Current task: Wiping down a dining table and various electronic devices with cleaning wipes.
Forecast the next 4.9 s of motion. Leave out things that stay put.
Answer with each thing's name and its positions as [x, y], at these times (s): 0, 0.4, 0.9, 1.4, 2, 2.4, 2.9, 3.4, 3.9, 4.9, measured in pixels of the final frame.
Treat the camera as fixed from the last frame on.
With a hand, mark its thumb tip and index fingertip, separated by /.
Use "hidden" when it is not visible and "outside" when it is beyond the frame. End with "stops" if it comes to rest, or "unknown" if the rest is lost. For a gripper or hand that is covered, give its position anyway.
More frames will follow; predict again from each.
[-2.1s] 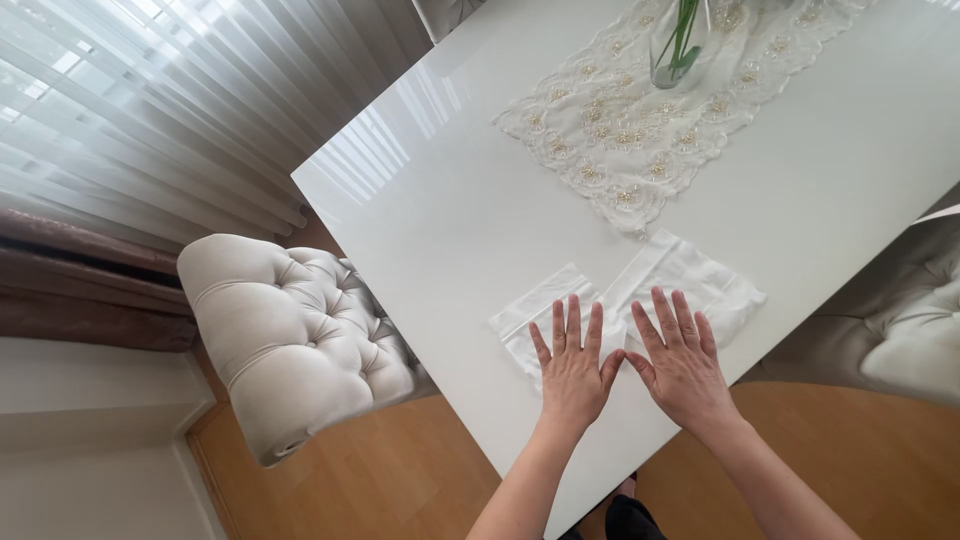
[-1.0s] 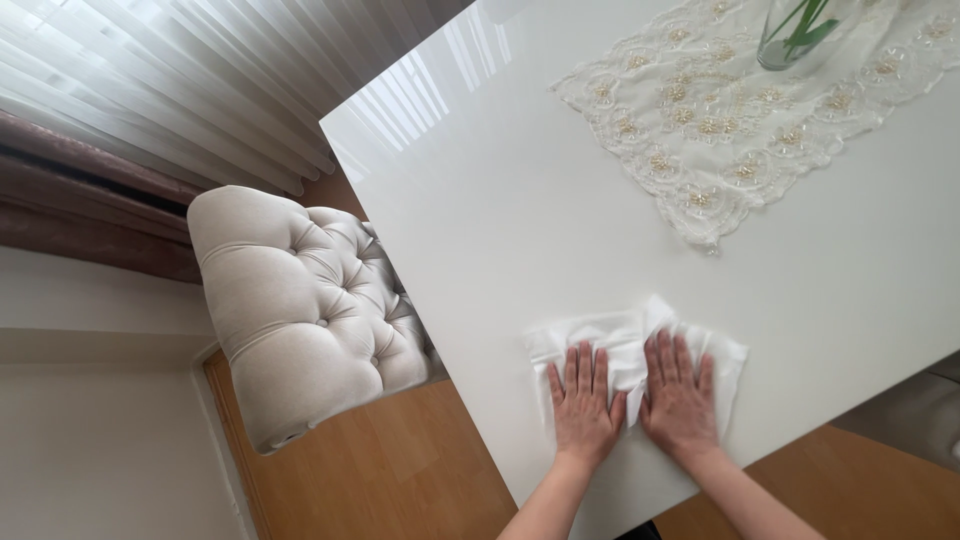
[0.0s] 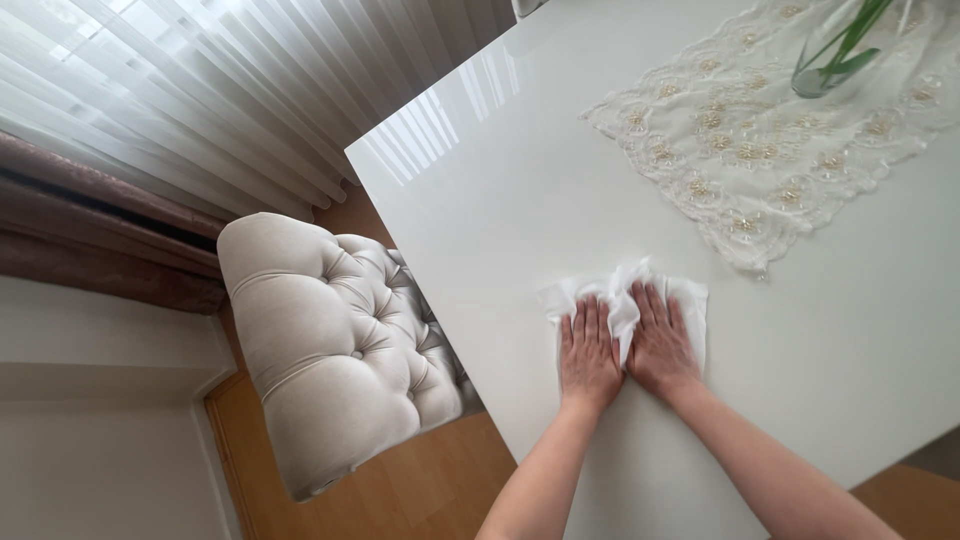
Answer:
white cleaning wipes: [626, 318] [662, 410] [671, 403] [677, 383] [711, 355] [709, 283] [653, 254] [721, 258] [638, 272] outside
left hand: [617, 340]/[599, 301] [649, 437]/[637, 390] [658, 424]/[643, 376] [666, 406]/[647, 361] [707, 375]/[696, 336] [699, 304]/[688, 274] [674, 279]/[639, 255] [721, 280]/[706, 254] [649, 296]/[618, 275] outside/[559, 530]
right hand: [627, 332]/[635, 290] [661, 434]/[669, 389] [668, 420]/[688, 379] [673, 404]/[697, 361] [707, 364]/[733, 329] [693, 284]/[711, 256] [646, 259]/[645, 236] [714, 262]/[716, 235] [632, 279]/[632, 253] outside/[568, 506]

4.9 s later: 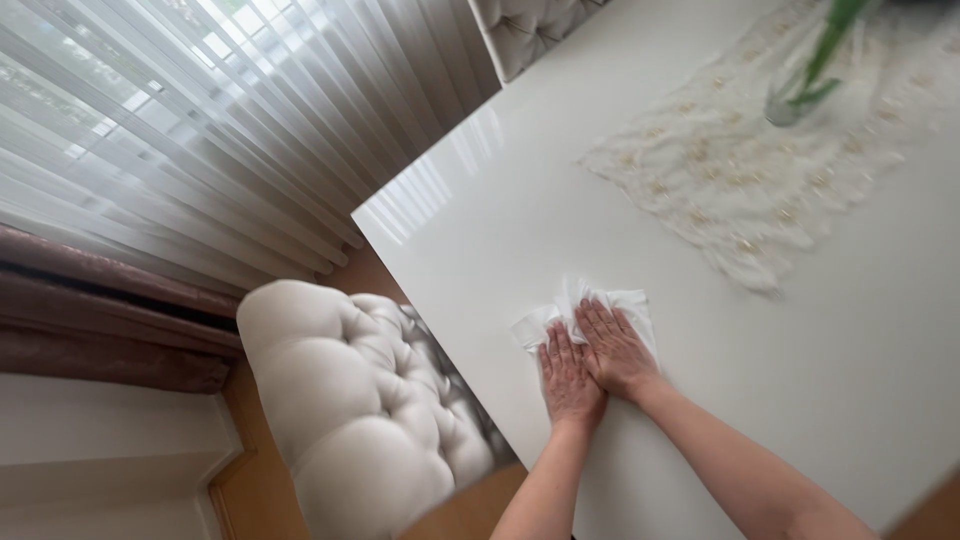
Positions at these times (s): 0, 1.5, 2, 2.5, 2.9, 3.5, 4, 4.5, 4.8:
white cleaning wipes: [588, 330] [950, 460] [956, 476] outside outside outside outside outside [890, 535]
left hand: [593, 357]/[572, 327] outside/[915, 452] outside/[928, 472] outside outside outside outside outside outside
right hand: [584, 347]/[580, 307] [948, 484]/[919, 426] [954, 495]/[918, 438] outside outside outside outside outside outside/[851, 512]

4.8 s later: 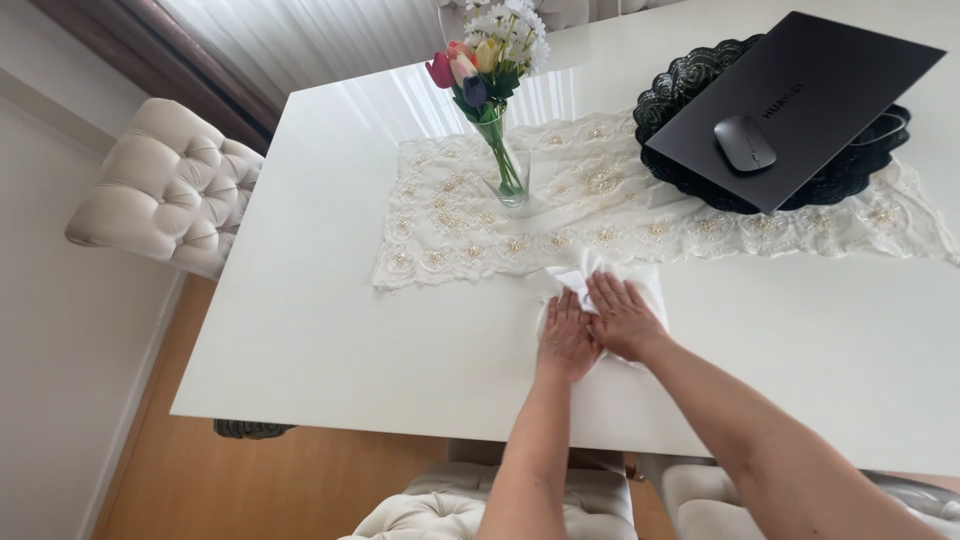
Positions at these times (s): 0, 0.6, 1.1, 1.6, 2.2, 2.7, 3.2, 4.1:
white cleaning wipes: [598, 305] [639, 301] [669, 327] [692, 354] [739, 399] [856, 452] outside [863, 290]
left hand: [600, 332]/[588, 309] [638, 337]/[633, 311] [667, 373]/[654, 339] [692, 393]/[675, 357] [743, 431]/[720, 413] [856, 496]/[823, 460] outside [859, 318]/[832, 300]
right hand: [593, 316]/[590, 279] [638, 316]/[644, 279] [671, 347]/[674, 307] [693, 372]/[694, 332] [737, 413]/[739, 372] [870, 485]/[870, 435] outside [866, 308]/[867, 269]

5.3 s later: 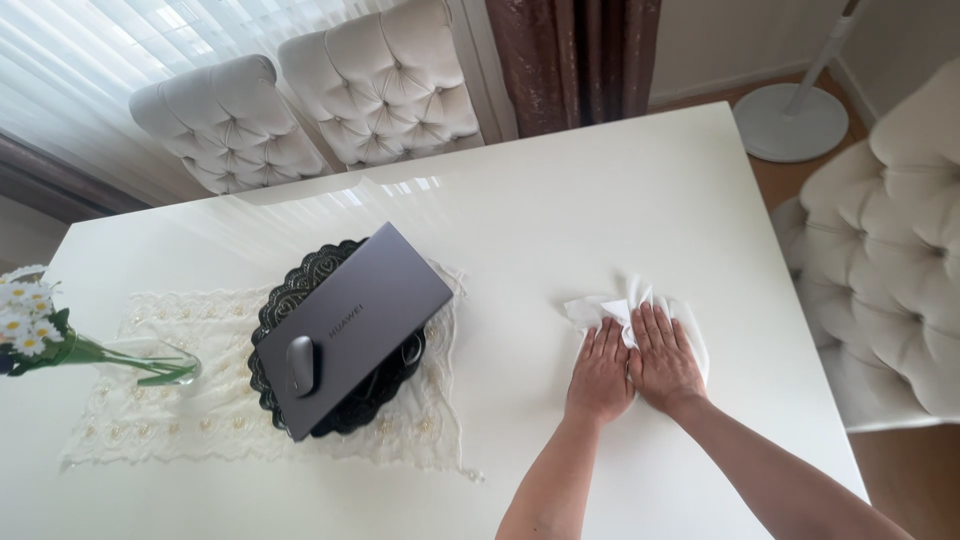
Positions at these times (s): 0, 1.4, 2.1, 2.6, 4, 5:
white cleaning wipes: [636, 333] outside [703, 294] [688, 238] [694, 507] [571, 253]
left hand: [629, 360]/[622, 336] outside [701, 326]/[689, 299] [688, 259]/[676, 239] outside/[669, 509] [588, 277]/[562, 263]
right hand: [634, 351]/[639, 312] outside [703, 316]/[702, 277] [690, 253]/[687, 220] [700, 538]/[684, 489] [583, 274]/[569, 241]

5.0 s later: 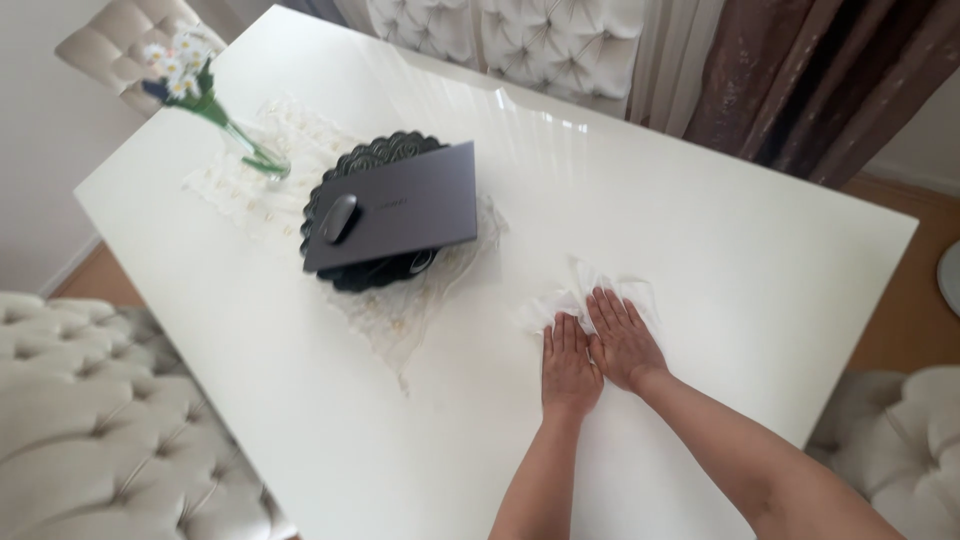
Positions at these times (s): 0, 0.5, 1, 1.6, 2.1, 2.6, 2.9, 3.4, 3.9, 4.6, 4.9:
white cleaning wipes: [588, 312] [635, 186] [753, 197] [714, 300] [587, 410] [599, 462] [651, 365] [747, 268] [752, 215] [537, 261] [510, 325]
left hand: [594, 344]/[575, 319] [635, 207]/[620, 185] [746, 220]/[734, 188] [709, 326]/[699, 293] [596, 453]/[580, 430] [609, 508]/[595, 483] [651, 411]/[637, 381] [742, 292]/[734, 265] [742, 243]/[736, 218] [540, 293]/[528, 270] [509, 358]/[501, 337]
right hand: [592, 338]/[592, 298] [638, 204]/[642, 170] [757, 211]/[769, 180] [713, 321]/[726, 280] [592, 440]/[587, 393] [604, 494]/[593, 443] [652, 395]/[650, 351] [747, 289]/[763, 255] [748, 231]/[758, 199] [539, 284]/[539, 248] [508, 346]/[505, 307]

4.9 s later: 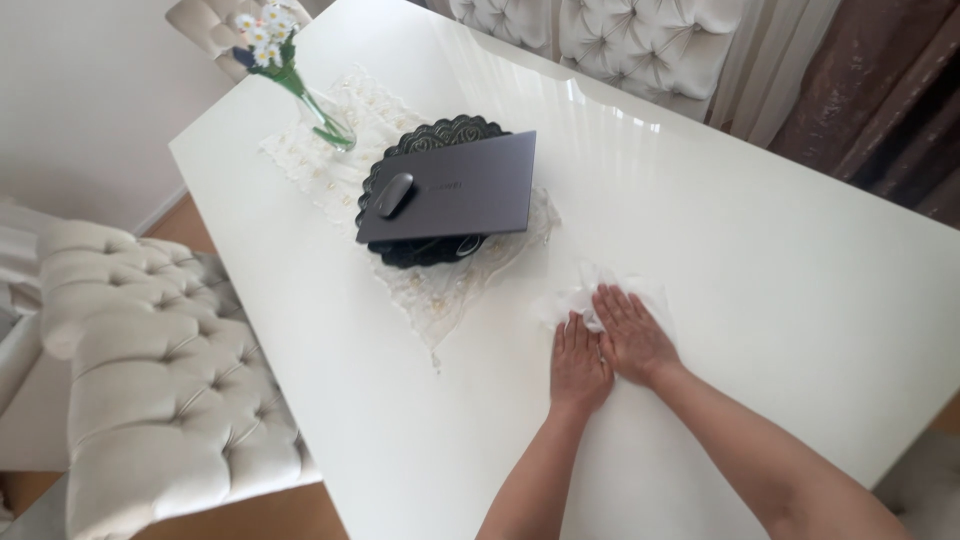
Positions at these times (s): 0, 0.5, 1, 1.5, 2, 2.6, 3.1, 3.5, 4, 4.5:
white cleaning wipes: [603, 312] [561, 489] outside [692, 432] [620, 297] [577, 195] [550, 108] [541, 85] [478, 72] [402, 73]
left hand: [604, 348]/[591, 324] [584, 534]/[562, 500] outside [729, 469]/[696, 446] [659, 312]/[630, 313] [609, 200]/[583, 206] [579, 106]/[557, 121] [566, 87]/[544, 102] [507, 68]/[487, 86] [427, 70]/[415, 87]
right hand: [601, 335]/[597, 293] [574, 521]/[559, 467] outside/[603, 534] [714, 457]/[681, 413] [645, 305]/[605, 291] [599, 194]/[563, 182] [570, 104]/[538, 97] [558, 87]/[527, 82] [499, 73]/[471, 72] [421, 73]/[397, 74]

